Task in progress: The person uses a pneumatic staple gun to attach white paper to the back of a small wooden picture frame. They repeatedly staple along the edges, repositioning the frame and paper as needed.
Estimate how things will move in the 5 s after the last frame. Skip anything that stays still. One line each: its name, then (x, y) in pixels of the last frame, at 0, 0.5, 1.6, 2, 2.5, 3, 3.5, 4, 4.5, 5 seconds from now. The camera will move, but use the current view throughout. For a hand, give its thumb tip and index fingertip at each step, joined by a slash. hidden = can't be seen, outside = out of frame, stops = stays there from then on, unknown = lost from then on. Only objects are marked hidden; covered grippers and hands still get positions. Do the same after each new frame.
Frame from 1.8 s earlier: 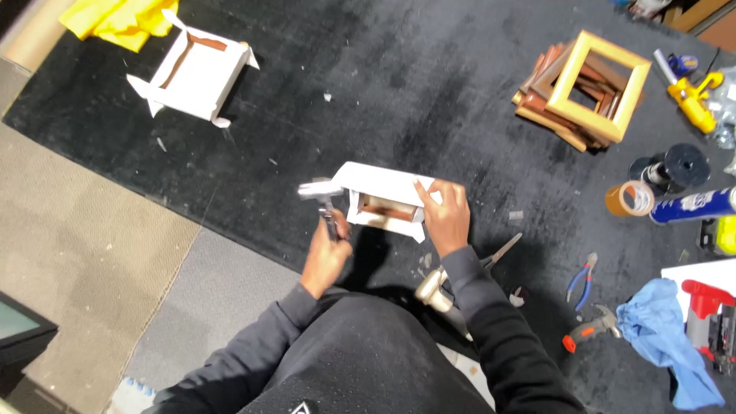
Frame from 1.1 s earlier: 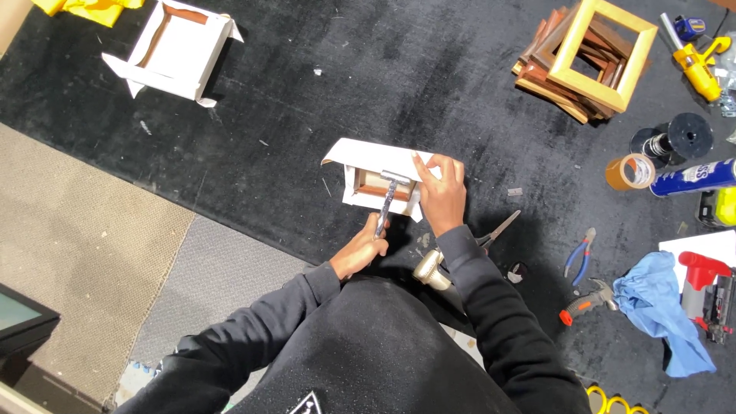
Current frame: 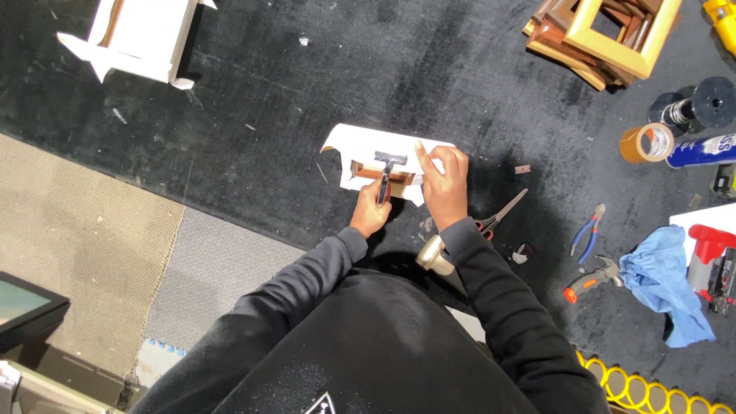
small wooden frame wrapped in white paper: (382, 160) (382, 163) (386, 165) (388, 166) (392, 165) (394, 164) (392, 157) (395, 156) (392, 157) (398, 162)
pneumatic staple gun with yellow coiled hose: (435, 258) (435, 258) (435, 258) (435, 258) (450, 256) (417, 256) (395, 205) (393, 198) (387, 200) (376, 204)
left hand: (384, 203)/(383, 200) (379, 218)/(379, 217) (384, 205)/(383, 203) (380, 212)/(380, 213) (382, 210)/(381, 210) (382, 206)/(382, 206) (397, 200)/(392, 198) (391, 207)/(389, 202) (390, 207)/(389, 198) (392, 185)/(382, 172)
right hand: (427, 161)/(417, 146) (424, 167)/(415, 151) (424, 169)/(416, 155) (427, 189)/(429, 170) (449, 286)/(456, 248) (419, 292)/(417, 256) (395, 241)/(403, 213) (390, 237)/(400, 212) (390, 239)/(400, 216) (380, 240)/(389, 211)

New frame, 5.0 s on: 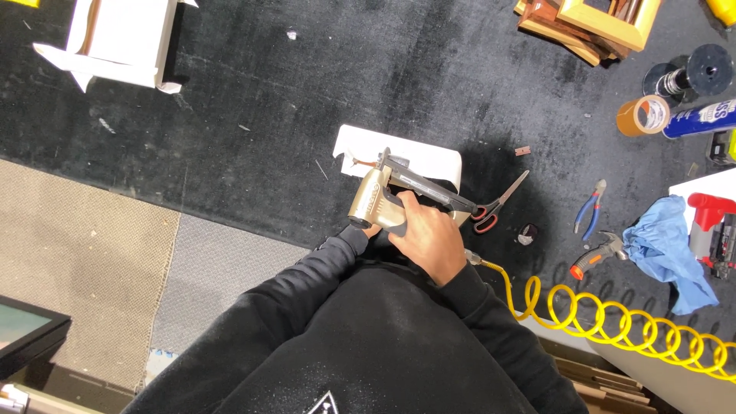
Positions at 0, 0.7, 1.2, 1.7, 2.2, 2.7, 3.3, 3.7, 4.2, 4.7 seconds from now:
metal canvas stretching pliers: (385, 162) (387, 170) (384, 166) (386, 164) (387, 160) (385, 162) (389, 160) (391, 160) (411, 166) (410, 158)
pneumatic staple gun with yellow coiled hose: (389, 197) (443, 247) (478, 254) stops
left hand: (392, 176)/(381, 164) (386, 199)/(386, 198) (383, 194)/(384, 195) (383, 194)/(382, 195) (384, 193)/(384, 194) (383, 189)/(384, 188) (384, 191)/(384, 193) (392, 199)/(391, 196) (407, 211)/(408, 203) (411, 206)/(411, 200)
right hand: (393, 233)/(399, 203) (438, 278)/(443, 246) (448, 203)/(464, 194) (462, 163)/(466, 174) (453, 171)/(450, 179) (462, 135)/(457, 146) (460, 138)/(459, 151) (459, 137)/(459, 146) (458, 141)/(456, 151) (442, 149)/(444, 154)

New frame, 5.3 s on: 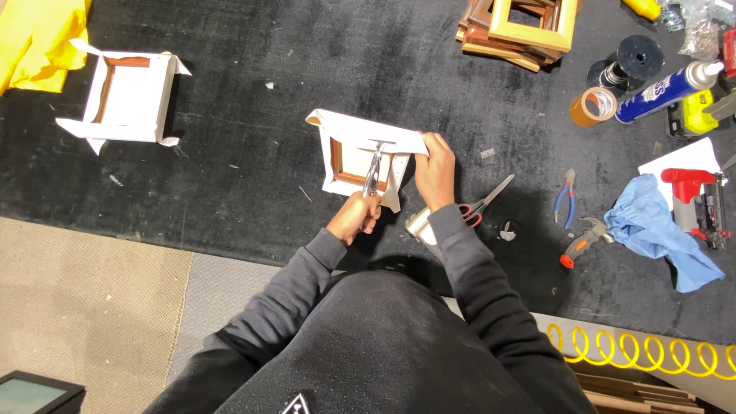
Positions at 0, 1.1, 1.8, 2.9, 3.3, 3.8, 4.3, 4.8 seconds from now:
metal canvas stretching pliers: (374, 168) (384, 171) (388, 176) (387, 187) (389, 185) (383, 169) (383, 184) (384, 196)
pneumatic staple gun with yellow coiled hose: (424, 230) (424, 230) (424, 230) (437, 225) (432, 241) (393, 195) (382, 194) (376, 192)
left hand: (378, 210)/(376, 204) (389, 217)/(391, 209) (388, 208)/(389, 210) (381, 215)/(383, 215) (382, 219)/(385, 219) (388, 218)/(389, 219) (386, 205)/(387, 178) (395, 213)/(387, 185)
right hand: (418, 143)/(415, 147) (407, 152)/(413, 155) (402, 157)/(414, 156) (435, 257)/(444, 224) (429, 277)/(438, 249) (405, 230)/(409, 207) (391, 229)/(398, 205) (385, 227)/(396, 207)

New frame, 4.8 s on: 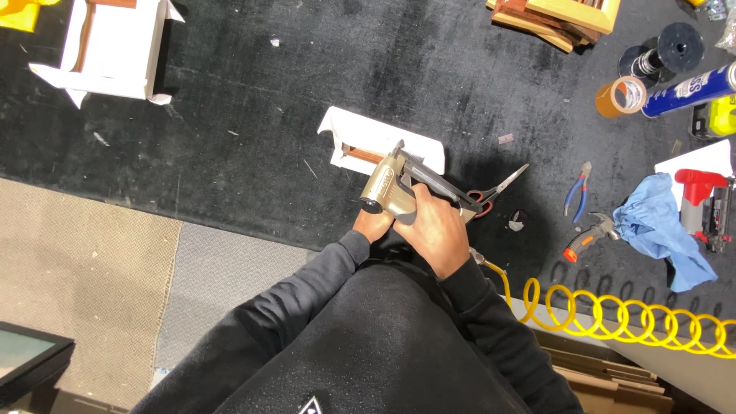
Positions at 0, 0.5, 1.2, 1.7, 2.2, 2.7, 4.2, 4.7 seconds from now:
small wooden frame wrapped in white paper: (377, 140) (369, 160) (349, 192) (368, 180) (376, 147) (392, 129) (393, 111) (374, 147)
metal canvas stretching pliers: (393, 180) (391, 190) (354, 244) (381, 229) (378, 193) (373, 155) (340, 192) (354, 165)
pneumatic staple gun with yellow coiled hose: (396, 185) (448, 234) (460, 249) stops
left hand: (406, 201)/(398, 170) (382, 220)/(384, 217) (348, 262)/(352, 253) (373, 252)/(384, 233) (369, 237)/(372, 217) (372, 207)/(362, 187) (348, 245)/(354, 218) (360, 212)/(358, 190)
right hand: (400, 221)/(412, 200) (443, 266)/(460, 231) (443, 236)/(456, 228) (424, 210)/(426, 215) (406, 172)/(392, 137) (409, 123)/(404, 105) (442, 108)/(447, 81) (410, 160)/(422, 141)

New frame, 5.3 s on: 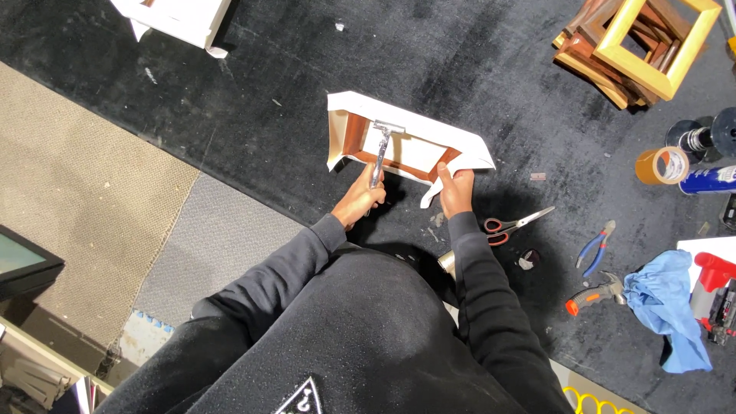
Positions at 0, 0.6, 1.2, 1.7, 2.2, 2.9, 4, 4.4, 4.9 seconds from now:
small wooden frame wrapped in white paper: (403, 140) (398, 142) (400, 148) (402, 146) (399, 150) stops
metal canvas stretching pliers: (382, 151) (384, 150) (386, 169) (387, 164) (385, 170) (385, 177) (382, 157) (382, 164) (383, 172)
pneumatic staple gun with yellow coiled hose: (450, 265) (450, 265) (450, 265) (450, 265) (470, 268) (420, 256) (384, 185) (371, 180) (370, 187)
left hand: (384, 198)/(382, 181) (388, 191)/(385, 185) (380, 195)/(382, 193) (379, 192)/(383, 190) (376, 201)/(378, 201) (374, 205)/(378, 206) (375, 203)/(375, 203) (375, 204)/(374, 204) (375, 208)/(372, 210)
right hand: (436, 164)/(451, 148) (432, 161)/(440, 150) (434, 169)/(443, 166) (435, 164)/(444, 162) (451, 284)/(469, 249) (418, 295)/(422, 266) (370, 223)/(382, 202) (357, 219)/(373, 189) (365, 222)/(382, 195)

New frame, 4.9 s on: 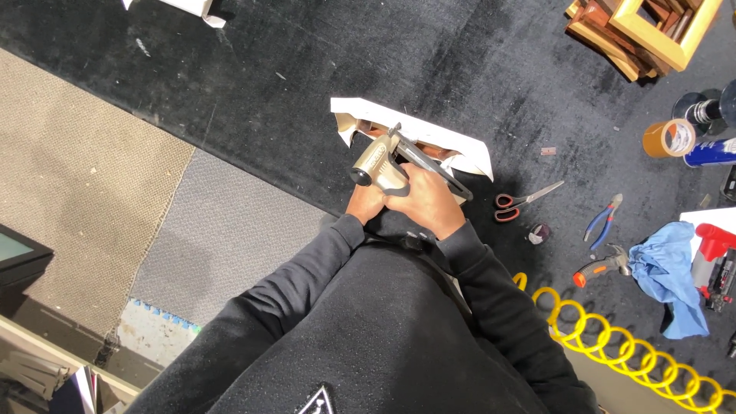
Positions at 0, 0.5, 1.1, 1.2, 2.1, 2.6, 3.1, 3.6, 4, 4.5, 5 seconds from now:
small wooden frame wrapped in white paper: (409, 131) (408, 134) (410, 135) (411, 133) (408, 132) (413, 127) (410, 126) (413, 123) (411, 125) (416, 114) (410, 114)
metal canvas stretching pliers: (395, 150) (394, 158) (371, 156) (368, 152) (371, 151) (375, 129) (372, 137) (370, 144) (366, 149) (427, 162) (430, 162)
pneumatic staple gun with yellow coiled hose: (388, 163) (431, 184) (427, 181) (427, 179) (425, 169) (386, 155) (375, 150) (443, 175) (467, 180) (474, 172) (476, 167)
left hand: (387, 187)/(384, 189) (386, 188)/(385, 189) (371, 191)/(373, 184) (366, 188)/(368, 179) (365, 174)/(367, 174) (373, 170)/(373, 173) (371, 172)/(373, 174) (365, 171)/(369, 172) (362, 182)/(363, 180) (420, 199)/(421, 186) (418, 187)/(420, 186)
right hand: (383, 200)/(398, 173) (434, 216)/(444, 162) (437, 207)/(455, 137) (440, 205)/(456, 135) (433, 195)/(454, 132) (384, 186)/(396, 159) (372, 181)/(393, 158) (436, 196)/(474, 139) (455, 201)/(484, 137) (469, 197)/(488, 130) (471, 190)/(489, 127)

